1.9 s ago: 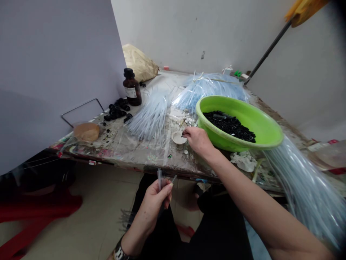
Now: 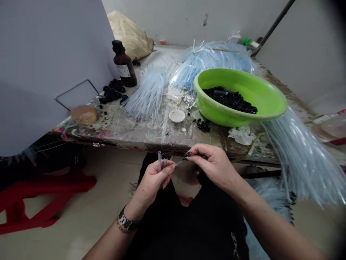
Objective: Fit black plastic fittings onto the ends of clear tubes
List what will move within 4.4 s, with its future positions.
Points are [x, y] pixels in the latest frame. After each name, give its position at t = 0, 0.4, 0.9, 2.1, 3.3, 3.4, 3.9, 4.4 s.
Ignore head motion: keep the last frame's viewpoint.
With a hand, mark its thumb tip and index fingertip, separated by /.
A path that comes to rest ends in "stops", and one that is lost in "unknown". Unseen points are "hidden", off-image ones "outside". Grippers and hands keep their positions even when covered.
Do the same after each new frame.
small bunch of clear tubes: [161, 163] [162, 165] [165, 167] [171, 170] [175, 173] [175, 173] [177, 170] [175, 165]
black plastic fitting: [187, 155] [187, 158] [189, 163] [190, 173] [189, 173] [189, 173] [186, 163] hidden
left hand: [175, 166]/[175, 167] [176, 168]/[176, 168] [179, 169]/[178, 171] [184, 173]/[184, 176] [188, 178]/[185, 181] [188, 178]/[186, 180] [186, 174]/[184, 177] [182, 171]/[181, 177]
right hand: [189, 156]/[190, 161] [190, 159]/[190, 164] [192, 163]/[193, 170] [194, 172]/[195, 179] [192, 175]/[191, 180] [193, 174]/[192, 179] [195, 165]/[192, 159] [190, 165]/[188, 167]

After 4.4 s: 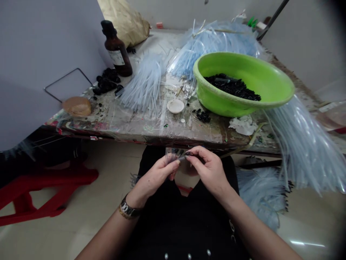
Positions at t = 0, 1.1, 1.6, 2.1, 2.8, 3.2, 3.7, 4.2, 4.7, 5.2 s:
small bunch of clear tubes: [173, 157] [168, 154] [169, 156] [169, 155] [169, 155] [168, 155] [168, 156] [166, 153] [162, 152] [162, 153]
black plastic fitting: hidden hidden hidden [201, 114] [198, 116] [196, 118] [197, 116] [195, 106] [179, 104] [176, 99]
left hand: [181, 162]/[179, 168] [178, 154]/[176, 157] [179, 157]/[178, 160] [179, 157]/[178, 159] [178, 156]/[177, 159] [177, 157]/[177, 159] [179, 157]/[177, 160] [176, 154]/[175, 157] [172, 153]/[172, 156] [171, 154]/[172, 157]
right hand: [189, 156]/[186, 158] [203, 116]/[201, 116] [200, 115]/[199, 117] [202, 115]/[199, 116] [200, 119]/[195, 118] [198, 120]/[194, 119] [199, 118]/[196, 117] [194, 109]/[193, 109] [181, 102]/[179, 106] [177, 105]/[177, 108]

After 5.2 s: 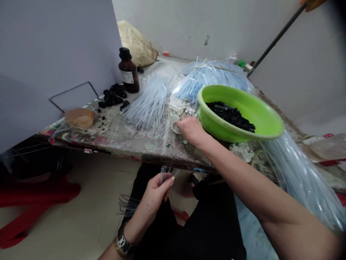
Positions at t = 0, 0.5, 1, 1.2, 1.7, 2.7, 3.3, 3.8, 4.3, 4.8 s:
small bunch of clear tubes: [165, 176] [163, 175] [158, 176] [161, 178] [164, 181] [171, 188] [171, 184] [172, 186] [169, 184] [172, 186]
black plastic fitting: [182, 122] [181, 117] [188, 152] [188, 168] [189, 173] [187, 183] [191, 183] [190, 188] [190, 184] [191, 189]
left hand: [175, 178]/[174, 181] [174, 176]/[172, 179] [171, 176]/[171, 178] [174, 180]/[174, 180] [176, 183]/[177, 183] [183, 190]/[178, 199] [186, 188]/[185, 188] [186, 189]/[184, 195] [183, 186]/[182, 191] [187, 190]/[185, 195]
right hand: [182, 127]/[181, 129] [183, 118]/[181, 122] [190, 154]/[190, 157] [192, 169]/[191, 174] [192, 175]/[191, 179] [196, 182]/[195, 192] [196, 182]/[196, 190] [197, 187]/[197, 198] [195, 187]/[195, 181] [194, 190]/[194, 196]

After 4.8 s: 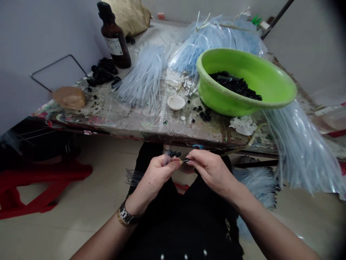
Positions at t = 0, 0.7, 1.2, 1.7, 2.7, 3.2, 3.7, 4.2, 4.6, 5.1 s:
small bunch of clear tubes: [168, 159] [174, 160] [175, 157] [172, 157] [171, 158] [172, 153] [167, 152] [162, 149] stops
black plastic fitting: [186, 160] [184, 153] hidden hidden hidden hidden hidden hidden hidden hidden
black plastic fitting: hidden hidden hidden hidden hidden hidden [198, 128] [194, 119] [195, 118] [189, 107]
left hand: [181, 162]/[181, 166] [187, 166]/[184, 167] [177, 161]/[175, 166] [179, 161]/[177, 161] [177, 161]/[175, 162] [179, 157]/[177, 161] [176, 153]/[171, 161] [168, 148]/[166, 155] stops
right hand: [189, 161]/[189, 167] [191, 157]/[188, 161] [183, 158]/[182, 150] [181, 156]/[179, 157] [181, 154]/[184, 154] [184, 152]/[186, 153] [197, 132]/[195, 131] [195, 122]/[193, 122] [196, 121]/[193, 121] [191, 110]/[187, 111]

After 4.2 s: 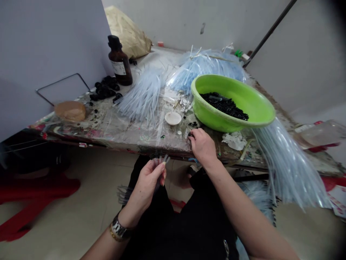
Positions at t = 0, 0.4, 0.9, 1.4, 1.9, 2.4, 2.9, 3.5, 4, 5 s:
small bunch of clear tubes: [160, 163] [160, 164] [159, 163] [157, 163] [156, 163] [153, 163] [160, 166] [163, 169] [164, 172] [165, 170]
black plastic fitting: [190, 134] [191, 134] [185, 124] [176, 116] [175, 118] [175, 120] [181, 155] [181, 161] [181, 167] [183, 173]
left hand: [165, 163]/[164, 170] [167, 164]/[164, 172] [165, 163]/[163, 171] [164, 163]/[161, 170] [163, 163]/[160, 170] [161, 163]/[159, 169] [169, 168]/[166, 170] [172, 172]/[168, 174] [172, 174]/[169, 178] [176, 173]/[173, 176]
right hand: [191, 137]/[189, 137] [192, 136]/[189, 136] [187, 126]/[184, 127] [178, 116]/[175, 118] [174, 118]/[172, 121] [178, 120]/[175, 123] [181, 158]/[182, 161] [183, 163]/[184, 167] [187, 167]/[187, 174] [186, 172]/[188, 178]

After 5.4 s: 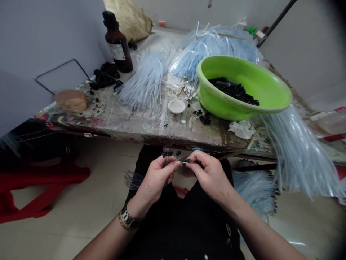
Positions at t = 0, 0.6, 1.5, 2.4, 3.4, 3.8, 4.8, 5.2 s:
small bunch of clear tubes: [169, 160] [170, 158] [172, 163] [171, 157] [169, 157] [168, 155] [162, 154] [162, 154]
black plastic fitting: [184, 164] [184, 162] [186, 163] [182, 156] [181, 155] [179, 153] [174, 151] [174, 151]
black plastic fitting: hidden hidden hidden hidden [197, 122] [196, 119] [177, 104] [178, 103]
left hand: [180, 163]/[177, 164] [181, 160]/[178, 162] [184, 166]/[181, 169] [178, 160]/[177, 161] [178, 159]/[176, 162] [175, 157]/[174, 160] [171, 155]/[170, 159] [171, 155]/[170, 159]
right hand: [188, 163]/[189, 168] [186, 166]/[187, 159] [188, 164]/[190, 172] [210, 123]/[208, 120] [198, 125]/[194, 123] [197, 121]/[193, 122] [180, 103]/[177, 106] [177, 104]/[176, 108]

